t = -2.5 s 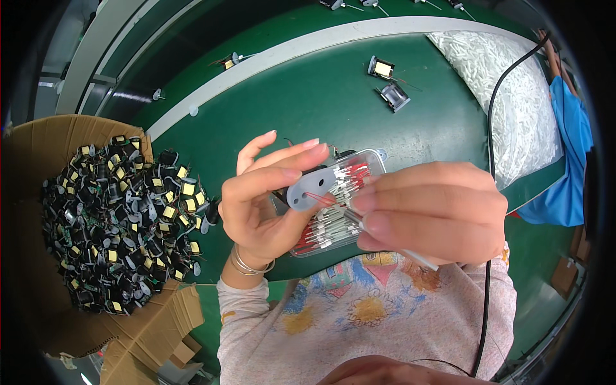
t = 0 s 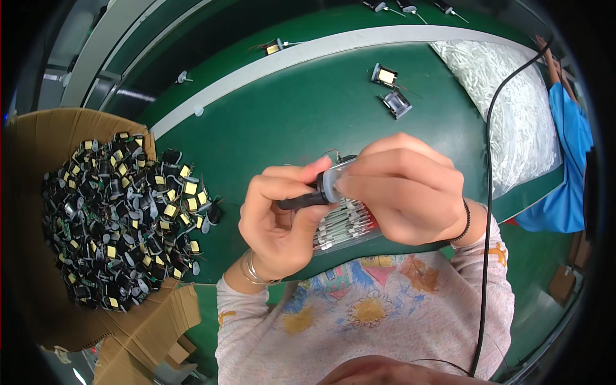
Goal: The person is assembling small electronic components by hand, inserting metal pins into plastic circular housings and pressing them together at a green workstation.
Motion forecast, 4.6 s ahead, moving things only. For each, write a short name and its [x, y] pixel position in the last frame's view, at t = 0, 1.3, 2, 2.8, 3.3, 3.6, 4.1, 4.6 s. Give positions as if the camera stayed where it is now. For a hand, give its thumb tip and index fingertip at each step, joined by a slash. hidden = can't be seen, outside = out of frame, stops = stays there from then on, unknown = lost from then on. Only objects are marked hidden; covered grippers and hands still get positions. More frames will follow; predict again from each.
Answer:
black housing with grey oval cap: [318, 190] [327, 34] stops
metal pin with red wires: [341, 185] [346, 33] stops
black housing with grey oval cap: hidden [190, 155] [250, 169] [313, 208] [313, 212] [328, 183] [327, 192] [319, 187]
metal pin with red wires: hidden hidden [333, 174] [351, 180] [377, 163] [414, 176] [396, 187] [383, 215]
left hand: [327, 201]/[306, 182] [203, 154]/[184, 145] [268, 193]/[259, 158] [320, 234]/[328, 198] [321, 244]/[326, 197] [339, 196]/[322, 161] [345, 194]/[331, 170] [331, 183]/[316, 165]
right hand: [368, 177]/[350, 176] [352, 195]/[348, 191] [352, 181]/[343, 171] [351, 189]/[342, 173] [369, 179]/[365, 158] [407, 181]/[418, 152] [390, 191]/[399, 167] [371, 212]/[380, 198]

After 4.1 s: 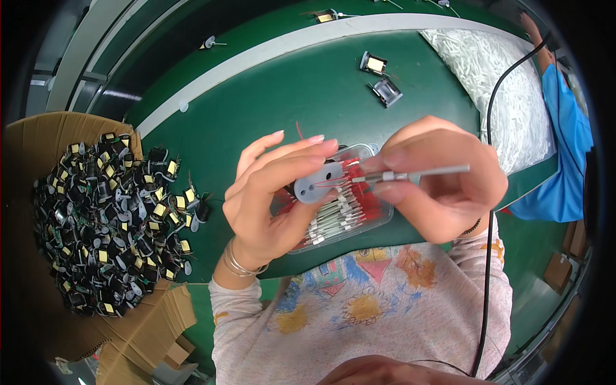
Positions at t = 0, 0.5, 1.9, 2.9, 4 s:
black housing with grey oval cap: [317, 183] [303, 179] [305, 184] [316, 166] [310, 15]
metal pin with red wires: [393, 176] [371, 208] [326, 187] [332, 158] [334, 13]
left hand: [337, 185]/[320, 159] [321, 174]/[304, 154] [328, 187]/[309, 158] [322, 180]/[300, 180] [208, 215]/[199, 201]
right hand: [385, 180]/[394, 155] [365, 203]/[374, 188] [348, 191]/[351, 181] [338, 162]/[332, 150] [343, 29]/[336, 14]

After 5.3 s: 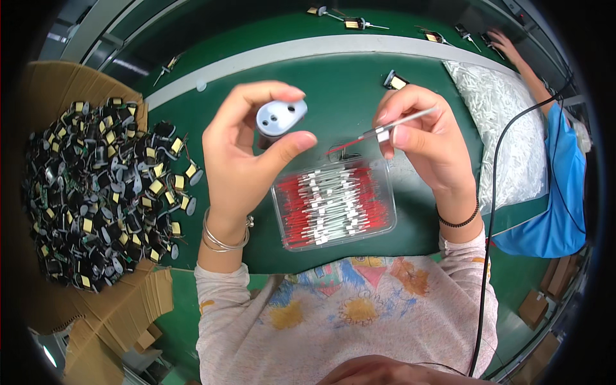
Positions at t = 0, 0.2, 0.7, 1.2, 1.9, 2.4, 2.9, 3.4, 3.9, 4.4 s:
black housing with grey oval cap: [279, 118] [299, 116] [339, 160] [348, 143] [371, 142] [374, 139] [381, 142] [388, 138] [388, 142] [392, 142]
metal pin with red wires: [383, 130] [393, 101] [385, 119] [441, 143] [423, 175] [429, 171] [444, 170] [440, 173] [450, 173] [444, 169]
left hand: [317, 144]/[295, 95] [323, 151]/[313, 95] [339, 219]/[353, 175] [350, 177]/[347, 128] [352, 166]/[329, 140] [341, 159]/[323, 144] [345, 169]/[318, 146] [348, 167]/[315, 146] stops
right hand: [389, 138]/[380, 120] [399, 115]/[390, 100] [380, 142]/[370, 132] [432, 154]/[450, 126] [394, 195]/[413, 181] [386, 193]/[404, 184] [385, 197]/[409, 190] [382, 195]/[402, 184] [384, 202]/[405, 189] [379, 196]/[398, 184]

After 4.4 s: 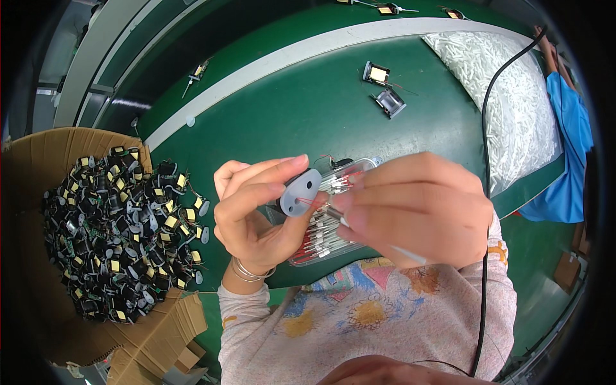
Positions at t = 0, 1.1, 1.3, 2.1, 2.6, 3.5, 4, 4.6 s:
black housing with grey oval cap: [299, 193] [304, 186] [315, 177] hidden hidden outside stops
metal pin with red wires: [350, 221] [322, 181] [319, 174] hidden hidden [400, 7] stops
black housing with grey oval cap: hidden hidden hidden [202, 203] [230, 173] [251, 194] [308, 225] [307, 206]
metal pin with red wires: hidden hidden hidden hidden hidden [323, 175] [329, 169] [390, 214]
left hand: [321, 189]/[271, 184] [315, 196]/[286, 184] [309, 186]/[281, 174] [211, 214]/[209, 205] [247, 169]/[219, 163] [273, 212]/[241, 173] [321, 252]/[315, 208] [326, 214]/[298, 185]
right hand: [351, 216]/[357, 207] [353, 182]/[332, 177] [337, 173]/[323, 170] [328, 19]/[330, 3] [357, 195]/[354, 192] [337, 185]/[315, 173] [327, 180]/[315, 165] [383, 226]/[409, 187]

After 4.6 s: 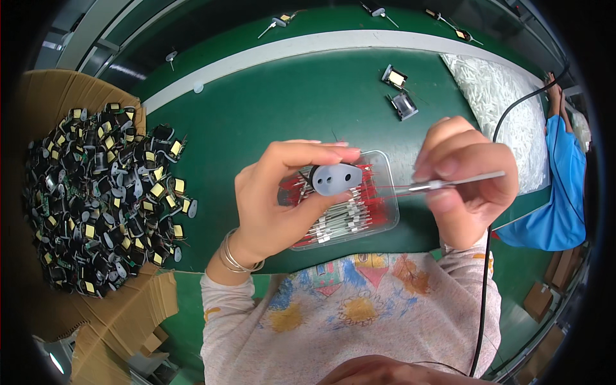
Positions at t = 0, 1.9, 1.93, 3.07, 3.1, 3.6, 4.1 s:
black housing with grey oval cap: [334, 179] [349, 170] [353, 171] [335, 179] [332, 172] [312, 16] hidden
metal pin with red wires: [435, 185] [400, 195] [400, 191] [376, 172] [369, 166] [326, 17] hidden
left hand: [348, 191]/[332, 155] [321, 172]/[322, 154] [324, 174]/[326, 153] [323, 187]/[316, 175] [322, 177]/[314, 165] [181, 160]/[176, 144] [190, 141]/[190, 143]
right hand: [430, 195]/[452, 164] [366, 211]/[376, 194] [364, 206]/[373, 191] [366, 177]/[357, 172] [360, 167]/[352, 160] [339, 13]/[335, 12] [379, 160]/[371, 153]

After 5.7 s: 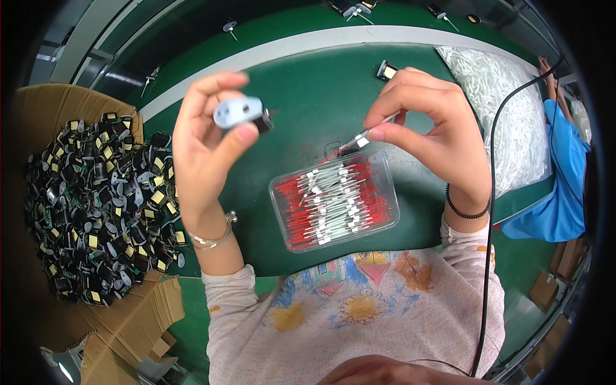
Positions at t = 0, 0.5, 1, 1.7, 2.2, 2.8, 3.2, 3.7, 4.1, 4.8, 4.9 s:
black housing with grey oval cap: [243, 114] [325, 196] [328, 158] [329, 173] [323, 178] [322, 177] [319, 175] [325, 180] [329, 172] [322, 173] [320, 169]
metal pin with red wires: [362, 140] [381, 154] [428, 134] [392, 200] [382, 221] [385, 207] [362, 205] [351, 195] [351, 171] [346, 170] [344, 166]
left hand: [262, 131]/[248, 85] [333, 240]/[339, 192] [345, 179]/[340, 139] [345, 173]/[341, 144] [342, 176]/[334, 149] [335, 175]/[332, 151] [332, 175]/[328, 150] [333, 174]/[332, 153] [343, 192]/[305, 172] [332, 181]/[312, 169] [331, 176]/[308, 165]
right hand: [376, 134]/[380, 124] [376, 164]/[377, 144] [427, 151]/[433, 106] [384, 218]/[407, 185] [372, 233]/[404, 209] [378, 219]/[399, 191] [376, 220]/[392, 203] [371, 211]/[378, 197] [384, 186]/[378, 169] [371, 175]/[356, 166] [370, 164]/[357, 158]

